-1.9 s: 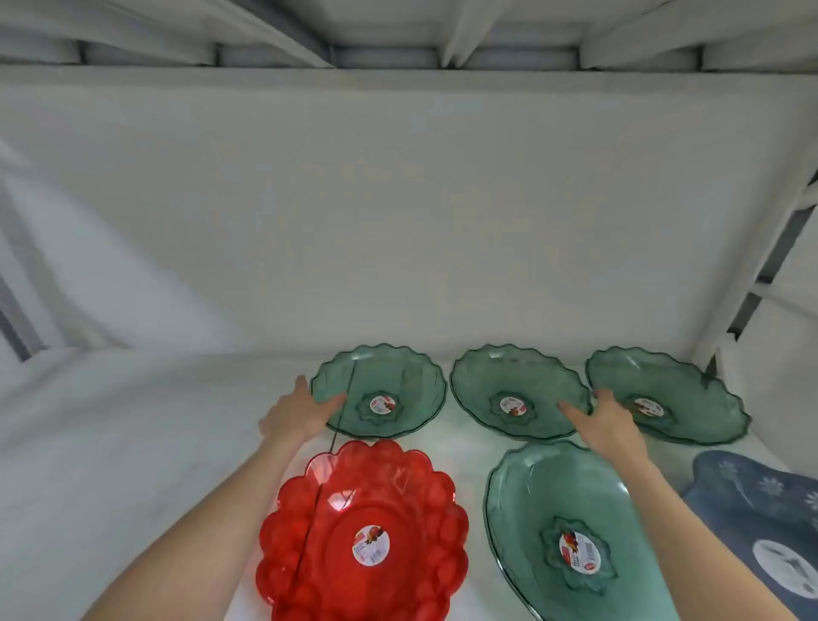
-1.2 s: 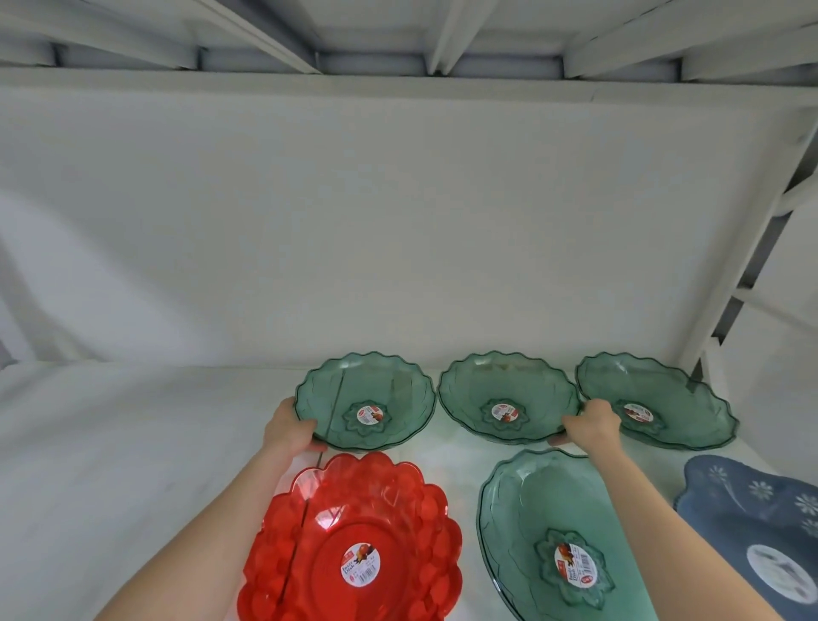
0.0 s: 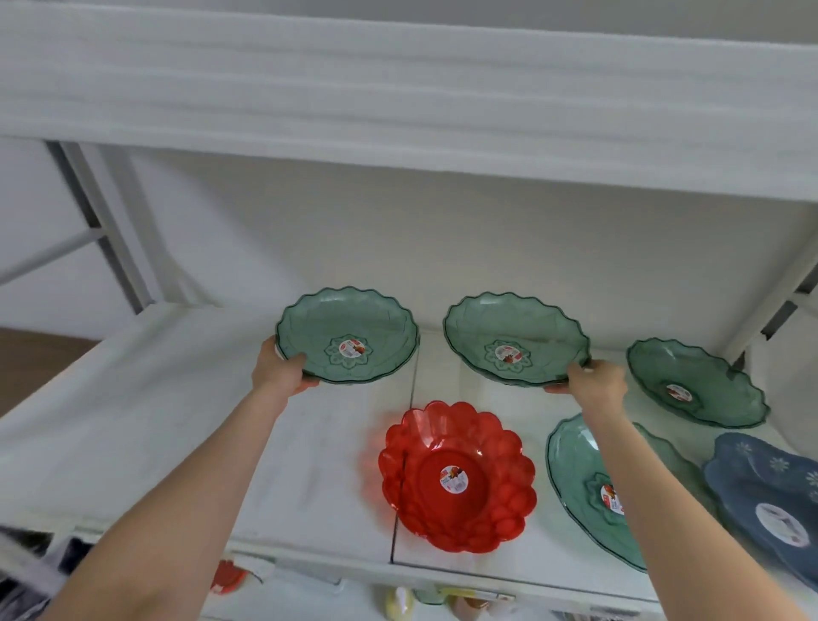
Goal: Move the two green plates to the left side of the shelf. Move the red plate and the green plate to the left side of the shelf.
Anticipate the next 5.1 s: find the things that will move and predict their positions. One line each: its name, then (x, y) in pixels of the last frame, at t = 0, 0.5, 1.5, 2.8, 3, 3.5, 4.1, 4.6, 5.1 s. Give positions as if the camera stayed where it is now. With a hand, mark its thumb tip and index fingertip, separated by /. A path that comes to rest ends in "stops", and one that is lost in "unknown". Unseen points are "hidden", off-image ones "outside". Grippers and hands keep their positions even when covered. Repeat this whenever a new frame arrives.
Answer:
green scalloped plate: (348, 334) (236, 329) (99, 322) (164, 333) stops
green scalloped plate: (515, 338) (404, 334) (231, 327) (267, 346) stops
left hand: (305, 353)/(286, 337) (176, 348)/(163, 325) (38, 341)/(29, 326) (117, 347)/(113, 346) (109, 356)/(93, 343) (40, 373)/(52, 331) (169, 443)/(178, 376) (459, 522)/(430, 450) (701, 536)/(610, 488)
right hand: (575, 370)/(569, 372) (452, 371)/(453, 369) (251, 367)/(252, 363) (278, 372)/(303, 384) (249, 374)/(295, 366) (182, 414)/(244, 371) (309, 506)/(385, 431) (633, 562)/(698, 489) outside

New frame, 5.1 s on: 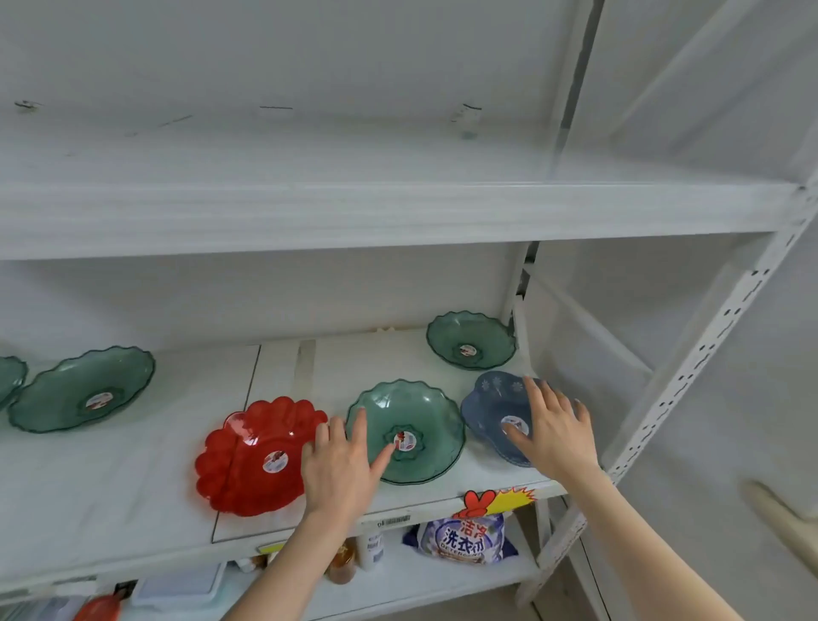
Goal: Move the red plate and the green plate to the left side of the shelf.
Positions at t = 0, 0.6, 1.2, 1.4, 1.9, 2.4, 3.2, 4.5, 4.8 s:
green scalloped plate: (408, 430) (408, 430) (408, 430) (408, 430) (406, 430) (401, 425) (360, 409) outside outside
green scalloped plate: (470, 339) (470, 339) (470, 339) (470, 339) (470, 338) (472, 331) (461, 324) (148, 387) (120, 374)
left hand: (390, 444)/(353, 431) (420, 434)/(368, 414) (372, 439)/(348, 457) (360, 438)/(342, 454) (357, 443)/(365, 452) (353, 443)/(355, 441) (297, 455)/(303, 450) outside outside
right hand: (504, 416)/(528, 374) (529, 367)/(546, 341) (499, 352)/(515, 348) (497, 351)/(511, 353) (499, 358)/(501, 361) (513, 346)/(512, 347) (512, 348)/(503, 348) (153, 428)/(159, 425) (120, 406)/(150, 401)

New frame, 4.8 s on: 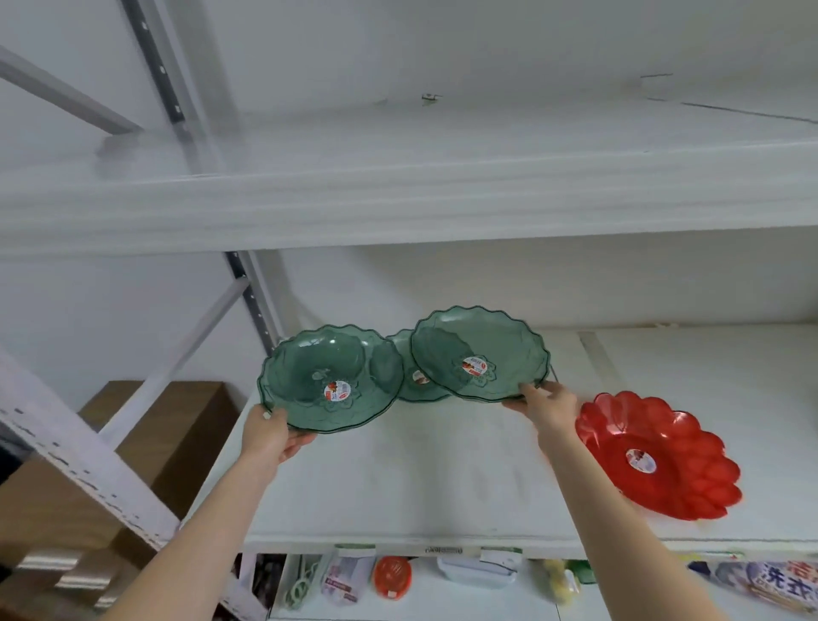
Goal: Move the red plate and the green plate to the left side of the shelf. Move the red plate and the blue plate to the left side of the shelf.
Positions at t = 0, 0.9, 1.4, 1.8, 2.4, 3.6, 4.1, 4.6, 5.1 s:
green scalloped plate: (331, 378) (308, 363) stops
green scalloped plate: (479, 353) (423, 360) stops
left hand: (282, 408)/(287, 406) (269, 387)/(279, 385) (273, 382)/(277, 395) (282, 381)/(282, 401) (300, 390)/(275, 372) (693, 490)/(618, 427) (811, 501)/(719, 460) (762, 495)/(676, 471) (704, 494)/(627, 486)
right hand: (520, 386)/(530, 383) (455, 380)/(451, 385) (453, 382)/(454, 394) (445, 380)/(453, 394) (447, 399)/(479, 367) outside outside outside outside

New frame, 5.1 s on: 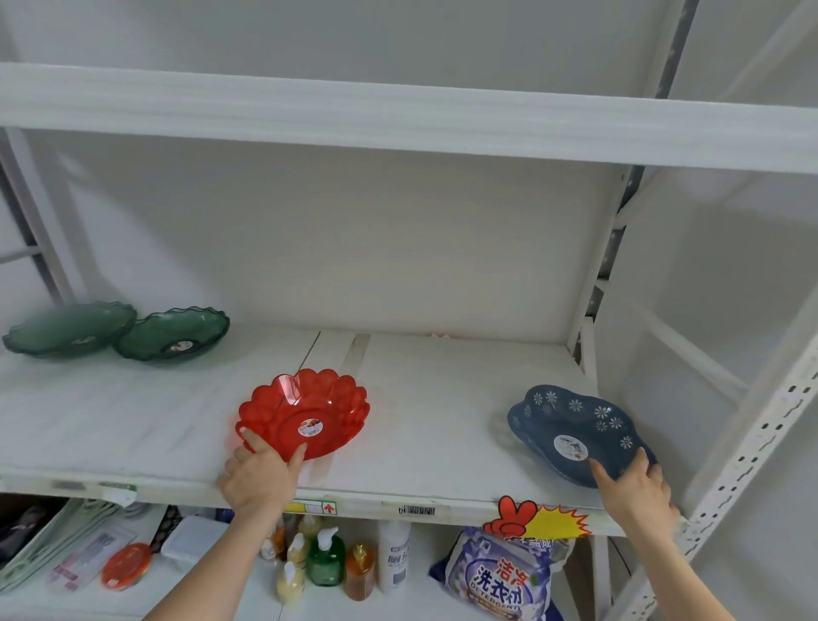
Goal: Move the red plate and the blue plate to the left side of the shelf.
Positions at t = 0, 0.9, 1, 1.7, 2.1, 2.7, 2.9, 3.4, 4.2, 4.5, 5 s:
red flower-shaped plate: (304, 415) (303, 415) (306, 416) (283, 402) (145, 402) outside outside outside outside outside outside
blue plate with white flowers: (576, 435) (580, 437) (581, 437) (544, 393) (399, 390) (167, 378) (110, 380) (87, 404) (101, 413) stops
left hand: (302, 440)/(239, 429) (294, 454)/(271, 435) (292, 456)/(268, 433) (259, 448)/(237, 419) (96, 453)/(78, 418) outside outside outside outside outside outside
right hand: (591, 458)/(642, 452) (603, 470)/(613, 484) (606, 473)/(613, 483) (578, 433)/(585, 433) (423, 432)/(436, 429) (172, 409)/(190, 406) (104, 414)/(123, 412) (79, 433)/(100, 433) (95, 441)/(111, 451) (78, 424)/(135, 430) (88, 305)/(146, 294)

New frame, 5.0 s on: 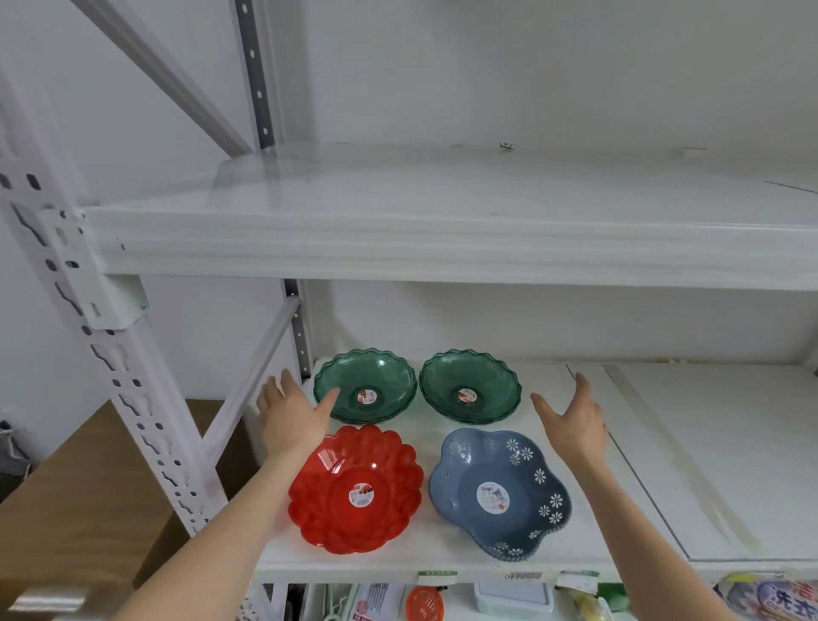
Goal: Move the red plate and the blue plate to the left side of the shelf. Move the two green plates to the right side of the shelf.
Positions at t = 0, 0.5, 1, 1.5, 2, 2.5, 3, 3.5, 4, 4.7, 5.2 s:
green scalloped plate: (366, 389) (366, 389) (366, 389) (369, 391) (377, 370) (474, 370) (607, 393) (726, 390) (740, 400) (731, 397) (740, 395)
green scalloped plate: (469, 391) (469, 391) (469, 391) (468, 390) (490, 368) (599, 370) (772, 393) outside outside outside outside
green scalloped plate: (366, 385) (366, 385) (366, 385) (366, 387) (374, 366) (464, 366) (583, 387) (693, 386) (710, 397) (702, 394) (709, 391)
green scalloped plate: (470, 385) (470, 385) (470, 385) (470, 387) (492, 364) (592, 364) (744, 386) outside outside (799, 395) (796, 390)
left hand: (335, 388)/(283, 371) (349, 383)/(311, 357) (342, 401)/(312, 380) (327, 411)/(330, 410) (335, 388)/(337, 385) (424, 385)/(426, 380) (552, 414)/(536, 403) (673, 417)/(652, 404) (697, 423)/(676, 413) (694, 418)/(670, 410) (710, 413)/(671, 411)
right hand: (535, 395)/(579, 377) (496, 380)/(529, 356) (492, 404)/(517, 386) (512, 410)/(506, 411) (534, 396)/(527, 394) (641, 400)/(630, 395) (816, 433)/(796, 424) outside outside outside outside

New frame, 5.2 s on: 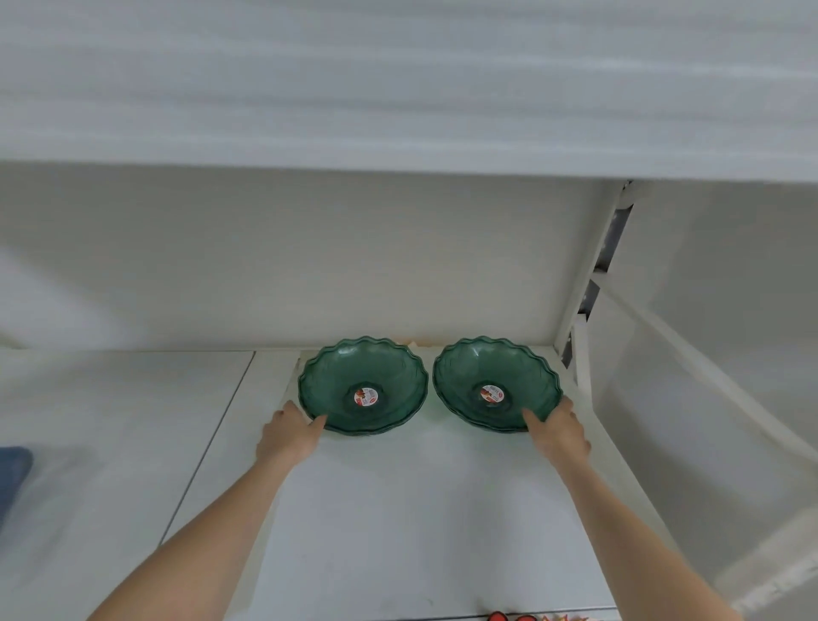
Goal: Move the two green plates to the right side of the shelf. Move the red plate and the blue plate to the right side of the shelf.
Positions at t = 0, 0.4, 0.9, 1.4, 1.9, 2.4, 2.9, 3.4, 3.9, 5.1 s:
red flower-shaped plate: outside outside outside outside outside outside outside outside outside (167, 536)
blue plate with white flowers: (12, 476) (12, 476) (12, 476) (12, 476) (12, 476) (12, 476) (0, 526) outside (17, 521) (425, 509)
left hand: (323, 413)/(293, 411) (269, 438)/(227, 402) (63, 556)/(20, 479) outside outside outside outside outside outside (54, 606)/(64, 581)
right hand: (524, 410)/(560, 404) (505, 425)/(551, 382) (377, 517)/(450, 441) (71, 572)/(201, 486) outside outside outside outside outside outside/(472, 620)

